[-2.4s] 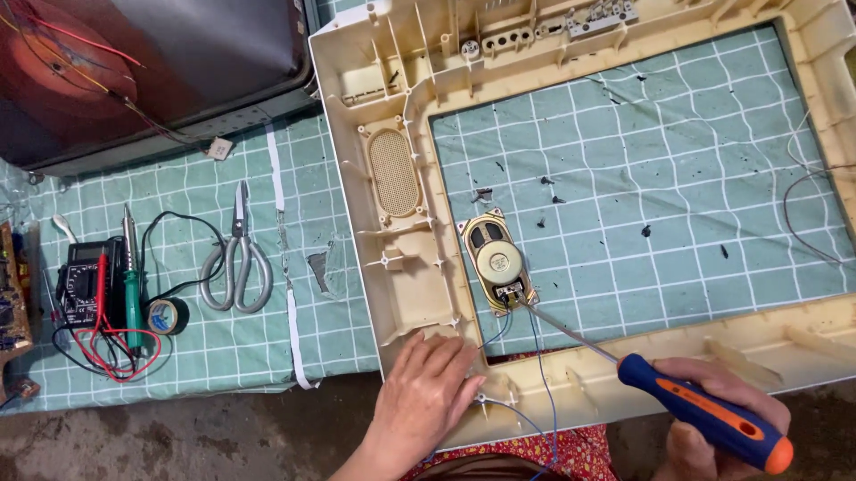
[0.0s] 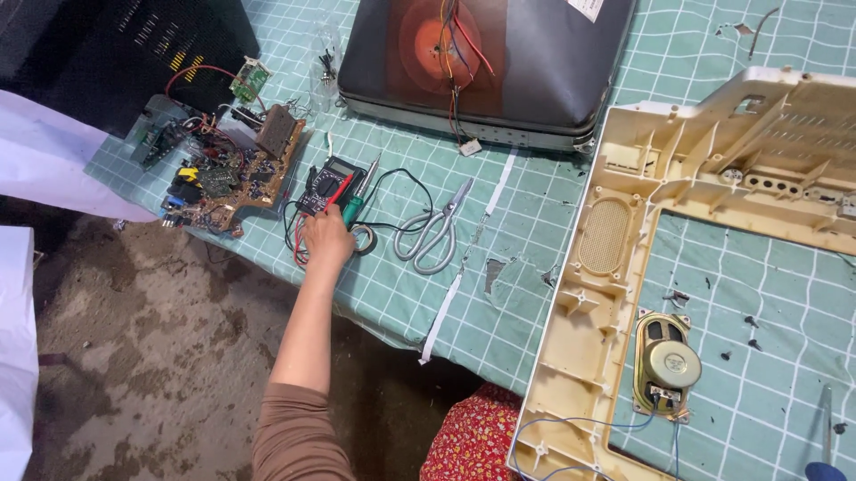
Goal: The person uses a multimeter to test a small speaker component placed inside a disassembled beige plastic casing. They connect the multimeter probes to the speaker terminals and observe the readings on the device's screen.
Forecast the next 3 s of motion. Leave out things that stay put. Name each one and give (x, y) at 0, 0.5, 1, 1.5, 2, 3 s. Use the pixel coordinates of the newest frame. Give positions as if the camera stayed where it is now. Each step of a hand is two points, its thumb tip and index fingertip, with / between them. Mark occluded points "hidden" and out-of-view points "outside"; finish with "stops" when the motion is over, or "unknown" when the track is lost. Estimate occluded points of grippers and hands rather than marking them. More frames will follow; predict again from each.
blue and orange screwdriver: hidden hidden hidden (786, 470) (786, 468) (739, 442)
green soldering iron with black cord: (356, 203) (364, 196) (362, 195) (353, 178) (331, 142) (158, 33)
left hand: (343, 233)/(336, 217) (363, 222)/(348, 207) (360, 208)/(348, 203) (346, 192)/(336, 183) (322, 151)/(314, 142) (156, 37)/(170, 31)

